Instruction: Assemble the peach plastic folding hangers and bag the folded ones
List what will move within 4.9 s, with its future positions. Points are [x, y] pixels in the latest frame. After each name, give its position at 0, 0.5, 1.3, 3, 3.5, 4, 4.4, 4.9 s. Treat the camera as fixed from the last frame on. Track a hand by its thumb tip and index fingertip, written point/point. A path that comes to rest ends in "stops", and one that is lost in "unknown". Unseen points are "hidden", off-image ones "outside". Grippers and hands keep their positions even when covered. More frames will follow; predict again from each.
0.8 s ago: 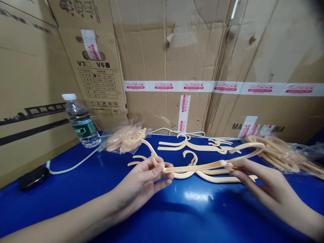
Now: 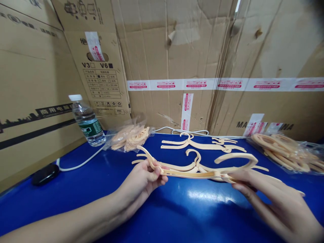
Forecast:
peach plastic folding hanger: [220, 173] [222, 157] [198, 170] stops
peach hanger end piece: [150, 160] [147, 161] [147, 170] [150, 166] stops
peach hanger end piece: hidden hidden hidden hidden hidden [222, 140] [222, 140] [215, 138]
left hand: [169, 170]/[158, 169] [167, 167]/[160, 165] [188, 238]/[195, 200] unknown
right hand: [238, 186]/[229, 181] [236, 180]/[228, 171] [225, 181]/[222, 187] unknown

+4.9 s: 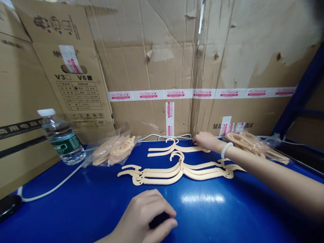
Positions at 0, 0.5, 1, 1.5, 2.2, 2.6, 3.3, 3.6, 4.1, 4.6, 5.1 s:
peach plastic folding hanger: [175, 147] [175, 147] [175, 147] [173, 146] [204, 162] [206, 168] [200, 162] [194, 158] [181, 178] [185, 175] [183, 174]
peach hanger end piece: [196, 141] [186, 139] [158, 185] [138, 172] [140, 165] [142, 166] [134, 171] [133, 177] [127, 192] [128, 193] [134, 182]
left hand: [174, 217]/[176, 220] [171, 218]/[181, 212] [165, 183]/[163, 193] [155, 171]/[149, 174] [154, 167]/[150, 172] [156, 172]/[150, 177] [154, 170]/[145, 174] [178, 224]/[186, 229] [176, 242]/[181, 205] [166, 218]/[169, 183] [167, 228]/[173, 193]
right hand: [193, 143]/[195, 143] [191, 138]/[189, 139] [174, 178]/[172, 168] [189, 149]/[190, 150] [219, 173]/[212, 169] [221, 176]/[216, 169] [219, 183]/[213, 173] [213, 179]/[208, 174] [211, 186]/[209, 192] [213, 178]/[214, 183] [211, 177]/[208, 180]

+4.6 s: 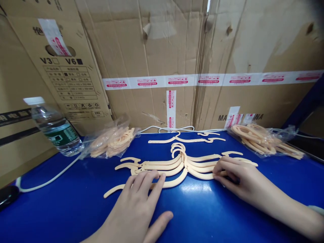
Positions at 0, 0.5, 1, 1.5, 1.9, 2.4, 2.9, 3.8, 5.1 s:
peach plastic folding hanger: [184, 165] [184, 165] [186, 161] stops
peach plastic folding hanger: [186, 169] [185, 168] [186, 164] stops
peach plastic folding hanger: [183, 161] [183, 161] [183, 161] [186, 154] stops
peach hanger end piece: [125, 188] [132, 176] [136, 171] [138, 167] [137, 172] stops
peach hanger end piece: [205, 134] [205, 134] [205, 134] [205, 134] [205, 134] [205, 134] [205, 134] [207, 134] [156, 182]
left hand: [165, 214]/[168, 178] [166, 223]/[173, 189] [161, 219]/[177, 191] [163, 213]/[179, 189] [161, 216]/[181, 198] [165, 219]/[182, 201] [166, 219]/[182, 201] [167, 221]/[183, 203] [169, 185]/[165, 195]
right hand: [217, 173]/[217, 178] [215, 173]/[211, 175] [211, 176]/[203, 155] [212, 167]/[204, 156] [216, 175]/[205, 171] [216, 188]/[207, 193] [215, 188]/[206, 192] [214, 138]/[208, 138] [169, 185]/[172, 185]

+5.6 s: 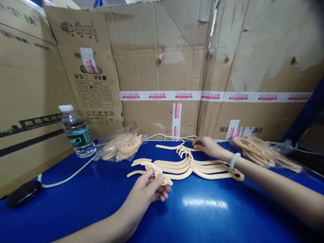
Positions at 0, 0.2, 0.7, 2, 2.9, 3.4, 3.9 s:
peach plastic folding hanger: [182, 146] [182, 145] [192, 149] [209, 166] [208, 173] [204, 153] [190, 182]
peach hanger end piece: [158, 173] [154, 172] [145, 168] [151, 164] [148, 165] [146, 166] [135, 199]
left hand: [168, 173]/[163, 181] [168, 174]/[163, 180] [164, 169]/[159, 170] [164, 166]/[159, 171] [165, 171]/[157, 173] [164, 166]/[157, 170] [187, 229]/[189, 216]
right hand: [194, 148]/[193, 148] [194, 150]/[195, 150] [213, 159]/[215, 160] [223, 172]/[218, 170] [224, 174]/[220, 175] [222, 172]/[217, 166] [214, 188]/[212, 194]

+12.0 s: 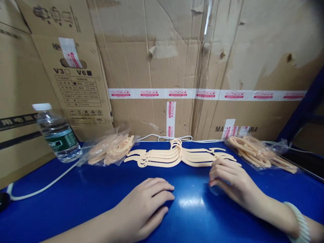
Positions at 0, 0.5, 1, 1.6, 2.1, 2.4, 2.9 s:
right hand: [213, 179]/[215, 186] [215, 182]/[215, 187] [219, 183]/[222, 187] [219, 187]/[222, 189] [220, 185]/[218, 186] [226, 171]/[229, 176] [229, 162]/[235, 171]

